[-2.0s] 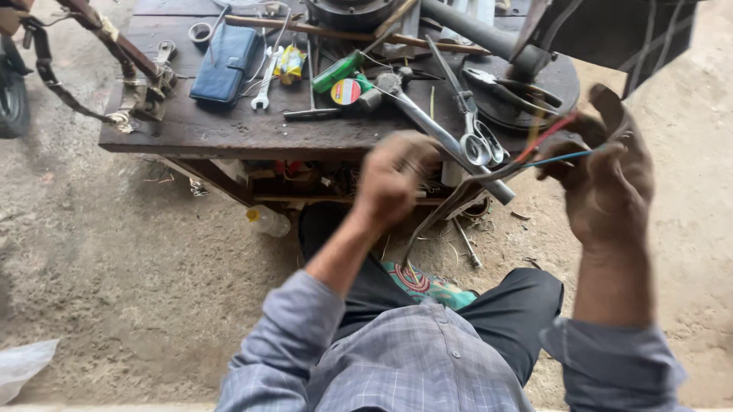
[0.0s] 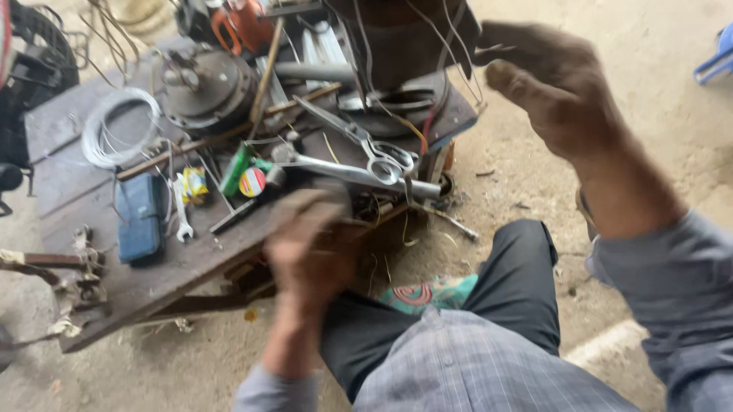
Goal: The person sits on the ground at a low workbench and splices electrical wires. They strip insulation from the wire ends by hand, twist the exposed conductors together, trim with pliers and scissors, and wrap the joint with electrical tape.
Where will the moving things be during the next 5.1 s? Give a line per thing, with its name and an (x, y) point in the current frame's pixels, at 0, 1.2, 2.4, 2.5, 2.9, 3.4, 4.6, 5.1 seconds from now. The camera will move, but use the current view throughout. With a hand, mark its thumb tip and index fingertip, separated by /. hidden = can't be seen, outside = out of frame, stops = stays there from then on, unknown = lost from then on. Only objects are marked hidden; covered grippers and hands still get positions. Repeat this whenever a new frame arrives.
black electrical tape roll: (331, 197) (517, 250) (490, 252) (488, 250) (507, 155) (479, 158) (462, 194) (493, 160)
grey cable with red, yellow and blue wires: (421, 160) (421, 160) (421, 160) (421, 160) (411, 171) (441, 156) (454, 182) (426, 151)
large steel scissors: (362, 141) (362, 141) (362, 141) (362, 141) (362, 141) (362, 141) (360, 140) (335, 131)
hammer with steel handle: (349, 174) (349, 174) (349, 174) (349, 174) (349, 174) (344, 169) (302, 190) (302, 190)
left hand: (351, 228)/(331, 216) (506, 269)/(506, 254) (481, 256)/(487, 251) (474, 252)/(482, 245) (425, 212)/(400, 164) (449, 201)/(429, 164) (406, 195)/(388, 170) (383, 175)/(378, 167)
right hand: (497, 74)/(485, 43) (525, 239)/(525, 224) (500, 257)/(478, 240) (500, 256)/(475, 249) (520, 177)/(517, 156) (491, 172)/(486, 159) (486, 219)/(471, 194) (510, 174)/(502, 164)

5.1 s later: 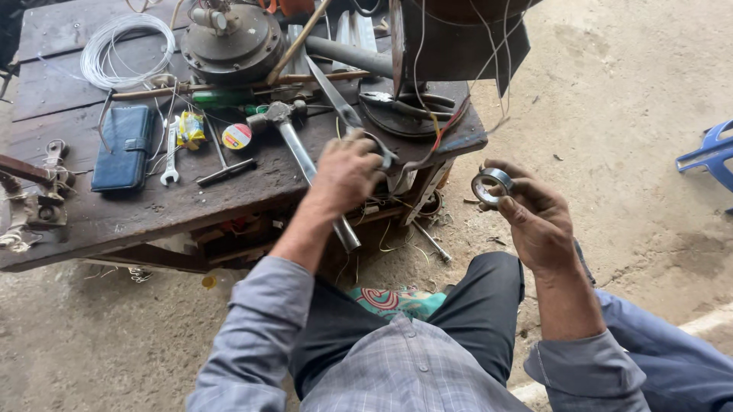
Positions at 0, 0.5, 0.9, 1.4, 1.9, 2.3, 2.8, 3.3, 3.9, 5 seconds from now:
black electrical tape roll: (493, 185) (528, 158) (560, 171) (487, 199) (531, 200) (552, 83) (515, 101) (436, 153) (403, 136) (365, 114)
grey cable with red, yellow and blue wires: (431, 156) (431, 156) (431, 156) (431, 156) (431, 156) (438, 163) (406, 176) (398, 185) (400, 183) (413, 149)
large steel scissors: (349, 117) (313, 87) stops
grey pipe: (349, 55) (349, 55) (349, 55) (347, 54) (339, 94) stops
dark-handled pliers: (403, 103) (403, 103) (374, 98) (369, 102) (362, 106) (362, 106) (362, 106) (362, 106) (362, 106) hidden
left hand: (381, 174)/(378, 166) (428, 152)/(432, 108) (386, 123)/(372, 120) (439, 113)/(423, 97) (368, 130)/(366, 130) (456, 154)/(439, 136) (417, 171)/(421, 138) (411, 178)/(396, 168) (355, 129)/(363, 117) (392, 157)/(396, 145)
right hand: (504, 202)/(499, 191) (535, 170)/(532, 153) (573, 179)/(563, 168) (503, 207)/(489, 196) (541, 213)/(533, 200) (581, 93)/(563, 77) (526, 127)/(521, 99) (447, 191)/(446, 159) (421, 168)/(406, 142) (373, 145)/(411, 97)

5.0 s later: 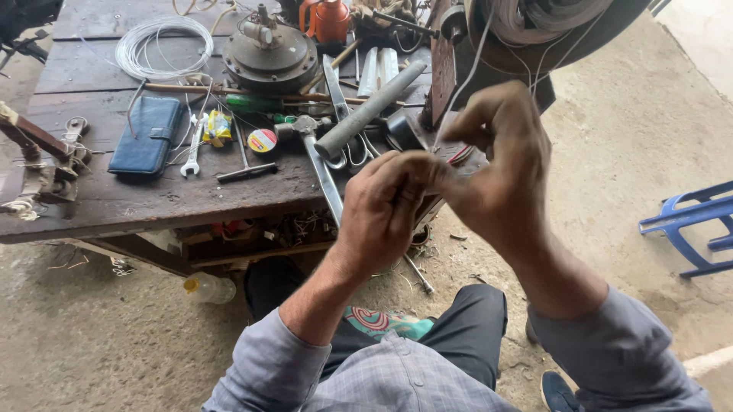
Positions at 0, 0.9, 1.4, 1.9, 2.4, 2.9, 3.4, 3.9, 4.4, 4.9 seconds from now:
black electrical tape roll: (405, 133) (376, 145) (348, 140) (424, 124) (442, 157) (394, 128) (402, 140) (408, 150) (346, 141) (460, 140)
grey cable with red, yellow and blue wires: (441, 172) (367, 212) (389, 201) (382, 220) (373, 241) (397, 188) (390, 197) (367, 179) (382, 186) (410, 196)
left hand: (421, 176)/(427, 165) (356, 128)/(361, 124) (384, 154)/(393, 171) (407, 163)/(408, 162) (406, 141)/(409, 130) (397, 151)/(403, 146) (388, 157)/(387, 164) (370, 135)/(371, 124) (378, 151)/(372, 149) (418, 153)/(422, 146)
right hand: (412, 161)/(455, 123) (386, 124)/(370, 122) (391, 148)/(398, 110) (388, 119)/(391, 105) (438, 137)/(422, 129) (445, 143)/(430, 86) (366, 125)/(378, 107) (401, 131)/(396, 119) (399, 164)/(392, 123) (455, 132)/(428, 112)

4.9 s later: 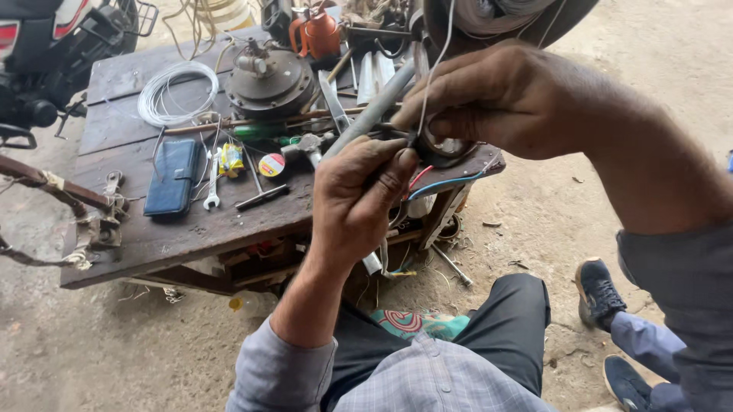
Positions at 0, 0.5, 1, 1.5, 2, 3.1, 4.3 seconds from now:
black electrical tape roll: (444, 142) (387, 120) (444, 141) (442, 135) (462, 131) (450, 135) (385, 145)
grey cable with red, yellow and blue wires: (404, 204) (410, 187) (404, 201) (423, 181) (418, 177) (377, 165) (388, 198)
left hand: (407, 160)/(411, 152) (412, 141)/(408, 134) (410, 150)/(419, 141) (420, 134)/(415, 127) (423, 134)/(421, 123) (502, 201)/(491, 153) (478, 179)/(432, 127)
right hand: (438, 135)/(409, 120) (450, 108)/(415, 80) (440, 130)/(409, 117) (466, 107)/(434, 88) (448, 195)/(461, 141) (493, 165)/(454, 106) (424, 126)/(397, 105)

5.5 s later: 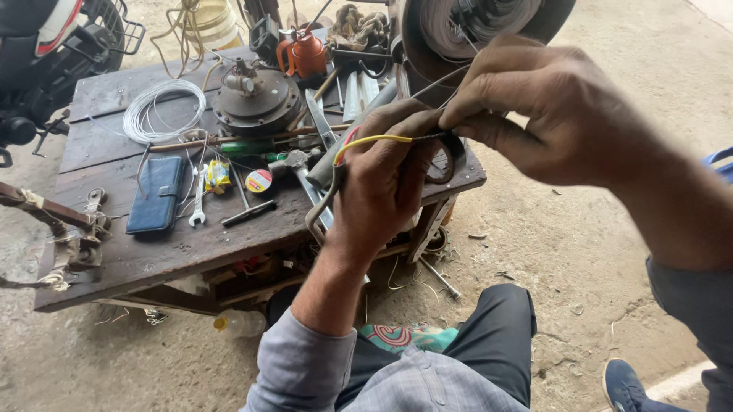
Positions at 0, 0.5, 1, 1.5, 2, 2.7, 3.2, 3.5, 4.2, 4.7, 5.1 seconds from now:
black electrical tape roll: (442, 158) (411, 148) (426, 171) (386, 147) (420, 162) (395, 104) (425, 194) (410, 171) (409, 110) (382, 156) (405, 124)
grey cable with red, yellow and blue wires: (336, 174) (341, 178) (330, 185) (329, 185) (315, 172) (335, 173) (328, 180) (336, 176) (336, 172) (327, 187) (429, 163)
left hand: (432, 137)/(434, 108) (393, 141)/(419, 152) (426, 154)/(429, 121) (375, 150)/(404, 174) (414, 158)/(425, 115) (358, 165)/(367, 96) (408, 179)/(416, 162) (360, 155)/(406, 149) (397, 141)/(383, 85) (408, 196)/(376, 118) (413, 129)/(451, 197)
right hand: (453, 133)/(447, 118) (430, 159)/(437, 131) (446, 155)/(445, 130) (427, 162)/(424, 137) (430, 151)/(444, 130) (406, 138)/(430, 125) (432, 167)/(425, 151) (427, 177)/(439, 144) (410, 138)/(430, 125) (424, 158)/(424, 144) (445, 144)/(431, 135)

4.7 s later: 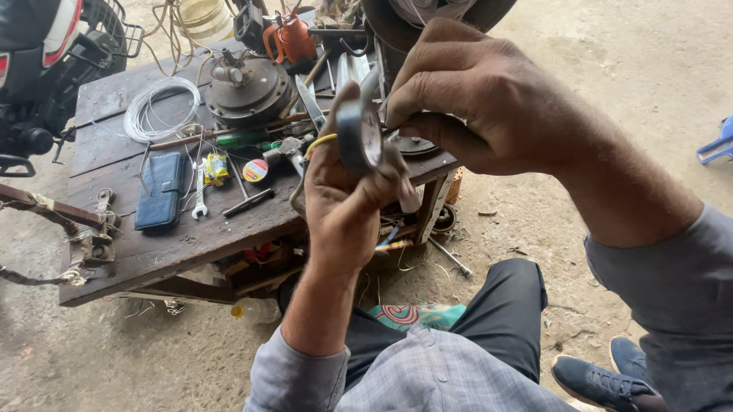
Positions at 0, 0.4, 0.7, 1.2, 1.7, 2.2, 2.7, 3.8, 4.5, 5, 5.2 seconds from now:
black electrical tape roll: (360, 135) (386, 101) (384, 127) (417, 173) (410, 183) (427, 228) (489, 177) (524, 201) (506, 166) (451, 155) (454, 153)
grey cable with red, yellow and blue wires: (305, 169) (409, 139) (415, 156) (402, 208) (370, 207) (367, 168) (364, 174) (429, 149) (446, 183) (422, 190) (421, 187)
left hand: (385, 172)/(354, 97) (393, 106)/(439, 172) (396, 143)/(374, 114) (392, 152)/(398, 147) (383, 161)/(397, 143) (365, 146)/(377, 147) (348, 143)/(338, 123) (459, 129)/(443, 114) (466, 119)/(474, 129) (420, 146)/(417, 117) (425, 144)/(433, 137)
right hand: (400, 133)/(397, 118) (425, 118)/(408, 110) (413, 126)/(401, 109) (414, 138)/(428, 94) (417, 172)/(406, 155) (432, 209)/(410, 195) (493, 160)/(494, 149) (545, 190)/(509, 168) (521, 155)/(491, 131) (451, 140)/(436, 127) (450, 135)/(444, 119)

